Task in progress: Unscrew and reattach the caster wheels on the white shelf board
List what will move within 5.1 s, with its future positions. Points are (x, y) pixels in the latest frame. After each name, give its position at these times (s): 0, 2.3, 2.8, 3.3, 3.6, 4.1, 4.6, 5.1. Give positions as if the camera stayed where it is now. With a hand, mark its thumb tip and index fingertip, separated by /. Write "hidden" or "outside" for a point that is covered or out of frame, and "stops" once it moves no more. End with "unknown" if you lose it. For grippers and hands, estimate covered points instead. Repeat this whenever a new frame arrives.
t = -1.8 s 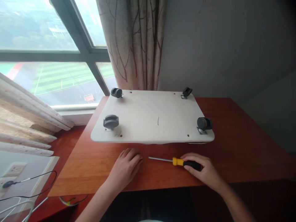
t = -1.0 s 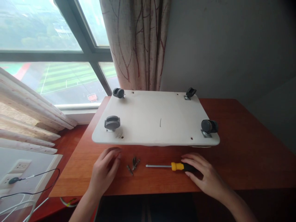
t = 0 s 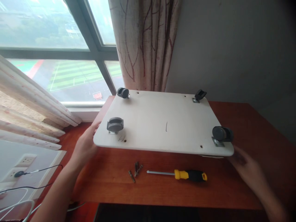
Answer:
white shelf board with casters: (162, 120) (158, 114) (159, 119) stops
white scalloped rail: hidden (159, 143) (163, 139) (163, 138) (162, 136) stops
white scalloped rail: hidden (160, 78) (159, 92) stops
left hand: (104, 137)/(102, 123) (108, 103)/(109, 109) (116, 111)/(114, 119) (106, 115)/(108, 115) (111, 138)/(113, 132) (111, 137)/(114, 131) (113, 138)/(115, 132) (112, 139)/(114, 134)
right hand: (228, 154)/(227, 147) (212, 107)/(210, 112) (204, 113)/(203, 119) (219, 121)/(216, 117) (223, 150)/(215, 141) (211, 144)/(209, 139) stops

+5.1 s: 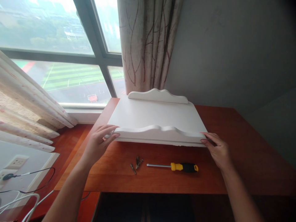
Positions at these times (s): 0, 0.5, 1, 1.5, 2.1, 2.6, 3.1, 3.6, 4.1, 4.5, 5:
white scalloped rail: (159, 133) (162, 127) (157, 122) stops
white scalloped rail: (159, 96) (159, 96) (159, 96) (159, 96) (158, 96) (158, 97) (158, 96) (157, 94) (158, 104) stops
left hand: (118, 134)/(119, 131) (118, 128)/(119, 123) (120, 120)/(123, 117) (120, 106)/(121, 103) (132, 97)/(132, 96) (133, 97)/(131, 94) (133, 97)/(132, 94) (131, 94)/(129, 90) (129, 103)/(129, 99) (114, 117)/(116, 113) (107, 131)/(112, 124)
right hand: (201, 140)/(200, 135) (208, 135)/(207, 130) (195, 126)/(191, 123) (196, 112)/(195, 110) (183, 100)/(184, 98) (184, 101)/(185, 98) (184, 101)/(185, 98) (184, 98)/(186, 95) (188, 109)/(186, 104) (204, 126)/(202, 121) (208, 133)/(204, 127)

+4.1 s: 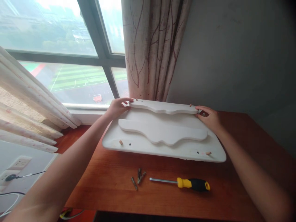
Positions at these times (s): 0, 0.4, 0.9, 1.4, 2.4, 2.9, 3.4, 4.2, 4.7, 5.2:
white shelf board with casters: (163, 127) (163, 127) (162, 127) (147, 118) (136, 117) stops
white scalloped rail: (162, 132) (162, 132) (161, 129) (143, 119) (134, 119) stops
white scalloped rail: (163, 108) (163, 110) (163, 109) (149, 103) (140, 102) stops
yellow and black screwdriver: (182, 183) (182, 183) (182, 183) (182, 183) (182, 183) (171, 173) (147, 151) stops
bunch of dark metal screws: (138, 179) (138, 179) (138, 179) (138, 179) (138, 179) (124, 161) (113, 146) (109, 149) stops
left hand: (132, 107)/(132, 102) (116, 123)/(117, 118) (107, 139)/(113, 130) unknown
right hand: (196, 114)/(194, 109) (216, 135)/(213, 128) (220, 143)/(215, 135) (197, 134)/(194, 126) (196, 187)/(191, 173) (180, 178)/(172, 169) (155, 154)/(151, 150) (177, 157)/(171, 155) (169, 163)/(169, 172) (168, 162)/(170, 172)

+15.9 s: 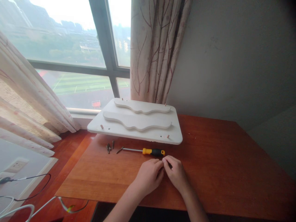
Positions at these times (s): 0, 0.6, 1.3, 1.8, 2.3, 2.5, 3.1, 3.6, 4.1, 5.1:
yellow and black screwdriver: (145, 151) (145, 151) (145, 151) (145, 151) (145, 151) (145, 151) (145, 151) (145, 151) (147, 153) (170, 177)
bunch of dark metal screws: (112, 147) (112, 147) (112, 147) (112, 147) (112, 147) (112, 147) (112, 147) (112, 147) (124, 151) (141, 176)
left hand: (161, 169)/(164, 171) (162, 169)/(163, 171) (161, 169)/(164, 170) (161, 170)/(164, 170) (161, 171)/(164, 170) (161, 170)/(164, 170) (161, 172)/(165, 171) (113, 153)/(111, 145) (123, 151)/(126, 146) (136, 177)/(143, 169)
right hand: (165, 160)/(163, 167) (165, 160)/(163, 167) (165, 159)/(164, 167) (165, 159)/(165, 167) (164, 159)/(164, 167) (164, 160)/(164, 167) (164, 159)/(164, 167) (163, 159)/(158, 154) (158, 158)/(149, 153) (184, 186)/(173, 175)

